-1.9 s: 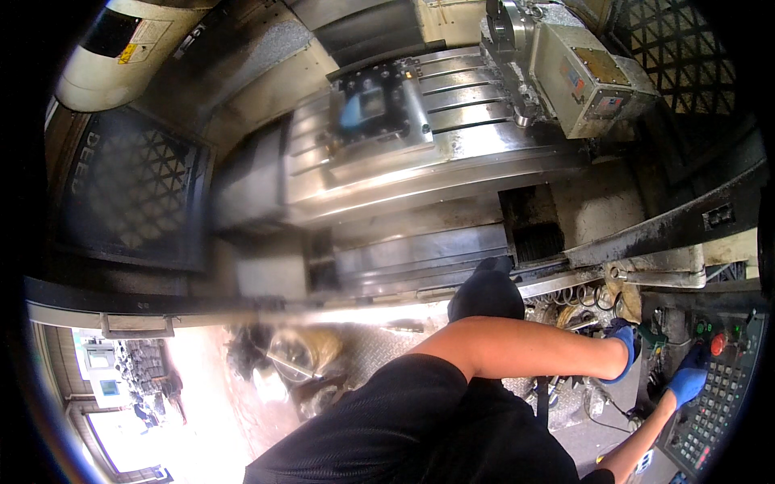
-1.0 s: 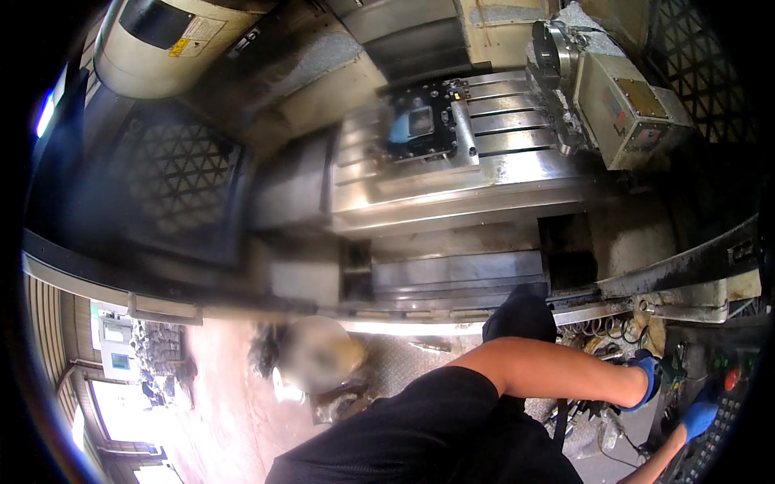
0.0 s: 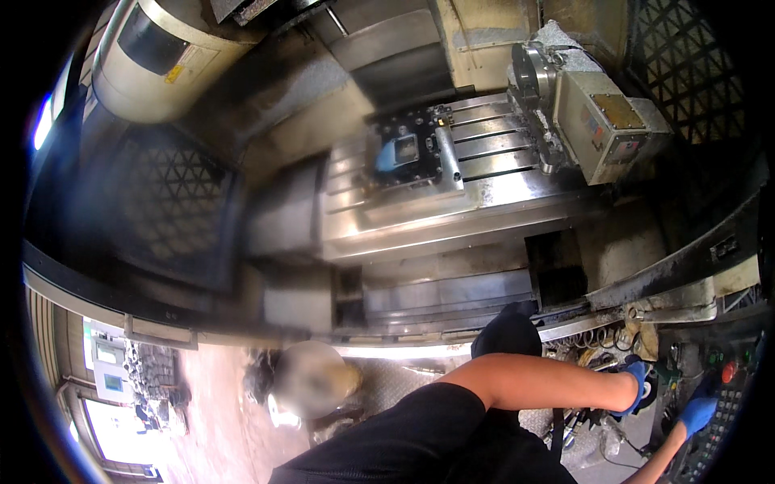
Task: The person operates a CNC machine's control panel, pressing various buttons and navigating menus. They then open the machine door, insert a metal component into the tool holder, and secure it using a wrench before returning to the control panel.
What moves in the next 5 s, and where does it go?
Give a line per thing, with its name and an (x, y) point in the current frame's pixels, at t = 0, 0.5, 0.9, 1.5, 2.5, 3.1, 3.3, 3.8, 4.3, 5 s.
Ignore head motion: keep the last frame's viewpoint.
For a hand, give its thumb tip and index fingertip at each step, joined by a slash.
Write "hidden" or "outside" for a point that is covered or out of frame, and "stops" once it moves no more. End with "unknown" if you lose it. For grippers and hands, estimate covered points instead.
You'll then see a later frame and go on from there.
left hand: (615, 403)/(627, 386) (610, 414)/(625, 399) (618, 406)/(625, 393) (613, 414)/(625, 401) (618, 408)/(625, 402) (617, 410)/(626, 398) (618, 410)/(627, 398) (617, 416)/(625, 404) (596, 408)/(598, 403) (588, 423)/(590, 411)
right hand: (711, 379)/(717, 380) (710, 380)/(717, 380) (709, 381)/(716, 378) (711, 379)/(718, 378) (711, 381)/(717, 380) (711, 381)/(718, 380) (711, 382)/(718, 381) (710, 382)/(716, 383) (697, 394)/(704, 388) (702, 396)/(694, 406)

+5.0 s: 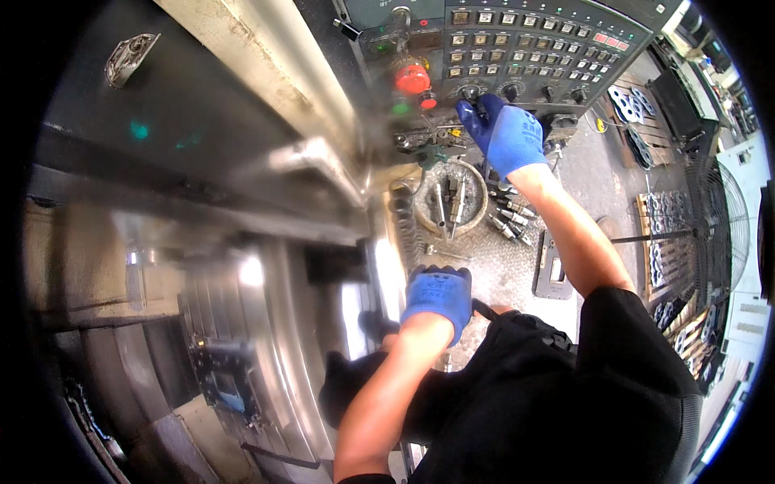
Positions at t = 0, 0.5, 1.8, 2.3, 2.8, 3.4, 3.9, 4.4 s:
steel tapered tool holder: (458, 201) (458, 201) (458, 201) (460, 205) (481, 192) (360, 326) (408, 378) outside
left hand: (466, 291)/(456, 280) (453, 283)/(452, 278) (442, 329)/(445, 319) (433, 342)/(429, 324) (440, 289)/(440, 286) (423, 315)/(393, 293) (425, 351)/(381, 337) (438, 442)/(409, 426)
right hand: (463, 107)/(480, 110) (462, 104)/(478, 118) (473, 244)/(473, 252) (452, 234)/(456, 242) (483, 242)/(479, 253) (468, 279)/(449, 272) (367, 405)/(344, 369) (459, 140)/(443, 161)

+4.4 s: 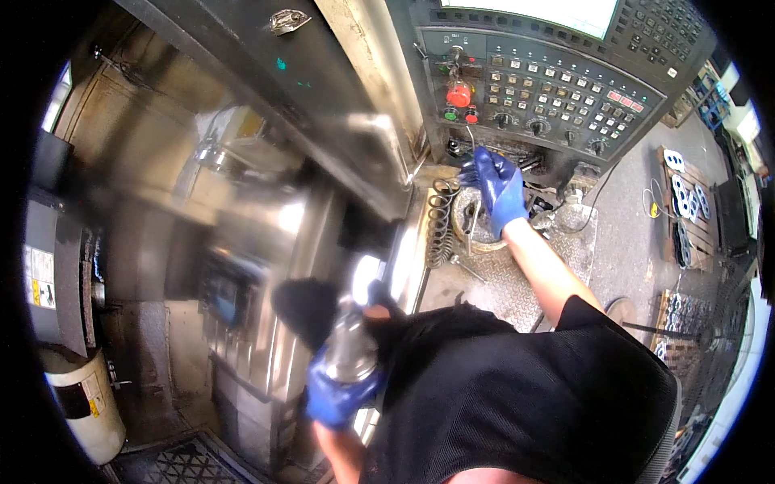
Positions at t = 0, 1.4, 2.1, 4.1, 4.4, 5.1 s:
steel tapered tool holder: (351, 345) hidden hidden (114, 268) (111, 267) hidden
left hand: (374, 363)/(359, 339) (253, 290)/(239, 280) (226, 302)/(216, 295) (121, 252)/(119, 263) (117, 256)/(113, 270) (122, 258)/(120, 269)
right hand: (483, 147)/(469, 161) (537, 138)/(521, 151) (502, 155)/(500, 167) unknown

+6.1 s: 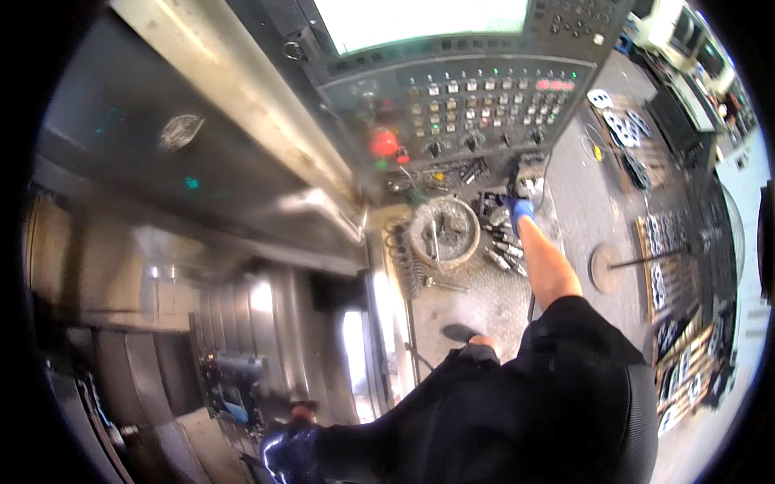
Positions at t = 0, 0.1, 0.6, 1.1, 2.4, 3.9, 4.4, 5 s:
handwheel jog pendant: (528, 177) (532, 181) (439, 287) (298, 442) stops
left hand: (309, 413)/(286, 392) (324, 424)/(300, 401) (411, 363)/(396, 338) (319, 446)/(303, 425) (337, 443)/(311, 422) (334, 449)/(321, 422) (331, 455)/(313, 424) (338, 448)/(318, 426)
right hand: (502, 194)/(511, 190) (507, 200)/(511, 195) (466, 326)/(465, 319) (374, 436)/(361, 422) (324, 438)/(315, 432) (342, 443)/(334, 444) (350, 450)/(349, 447) (335, 444)/(322, 436)

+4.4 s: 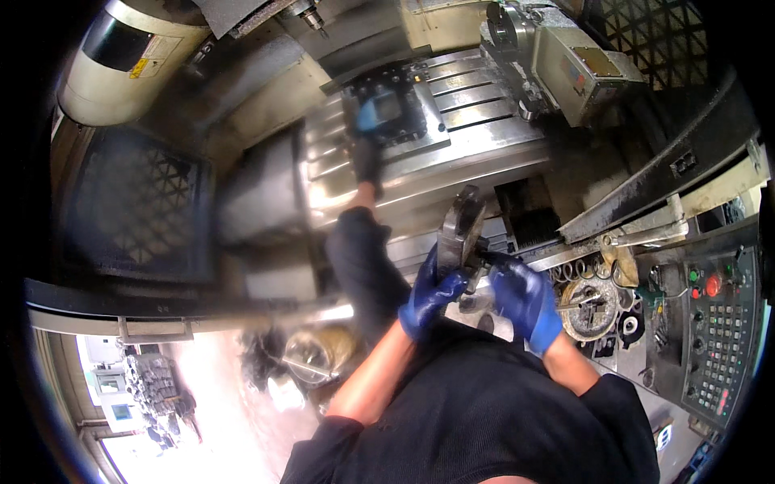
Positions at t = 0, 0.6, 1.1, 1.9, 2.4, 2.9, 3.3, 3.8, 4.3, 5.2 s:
handwheel jog pendant: (461, 237) (453, 235) (452, 240) (453, 237) (413, 176) (386, 121) (384, 120) (378, 125) (380, 128) (377, 131)
left hand: (460, 279)/(467, 238) (456, 278)/(455, 240) (456, 279)/(456, 245) (461, 271)/(458, 234) (421, 206)/(422, 182) (384, 136)/(392, 131) (375, 126)/(393, 131) (375, 131)/(385, 133) (378, 138)/(383, 138) (370, 138)/(381, 146)
right hand: (486, 305)/(483, 300) (498, 290)/(495, 267) (492, 285)/(484, 278) (493, 293)/(486, 277) (456, 221)/(451, 218) (392, 139)/(398, 129) (391, 137)/(396, 130) (383, 140)/(385, 133) (383, 136)/(383, 126) (381, 143)/(383, 142)

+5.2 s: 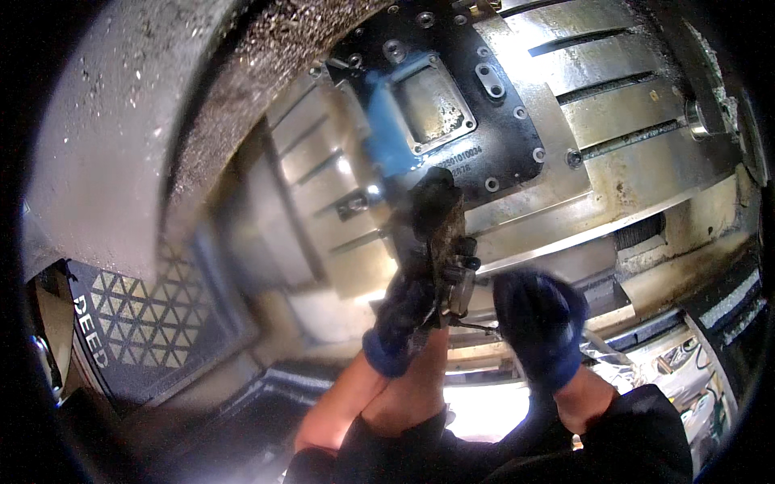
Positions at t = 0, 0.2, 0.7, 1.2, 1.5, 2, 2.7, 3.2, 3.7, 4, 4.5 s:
handwheel jog pendant: (436, 240) (442, 235) (466, 226) (478, 221) (471, 220) (471, 226) (466, 224) stops
left hand: (426, 280)/(448, 247) (433, 270)/(453, 240) (463, 258)/(478, 230) (454, 252)/(484, 226) (452, 245)/(475, 220) (454, 251)/(478, 225) (447, 261)/(480, 234) (454, 256)/(470, 227) (458, 258)/(469, 230) (464, 259)/(472, 228) (462, 256)/(476, 229)
right hand: (471, 336)/(473, 318) (486, 320)/(488, 311) (515, 293)/(515, 277) (503, 265)/(505, 241) (509, 273)/(515, 232) (520, 278)/(530, 230) (495, 263)/(500, 242) (494, 289)/(502, 257) (501, 293)/(506, 258) (503, 287)/(514, 247) (503, 287)/(510, 248)

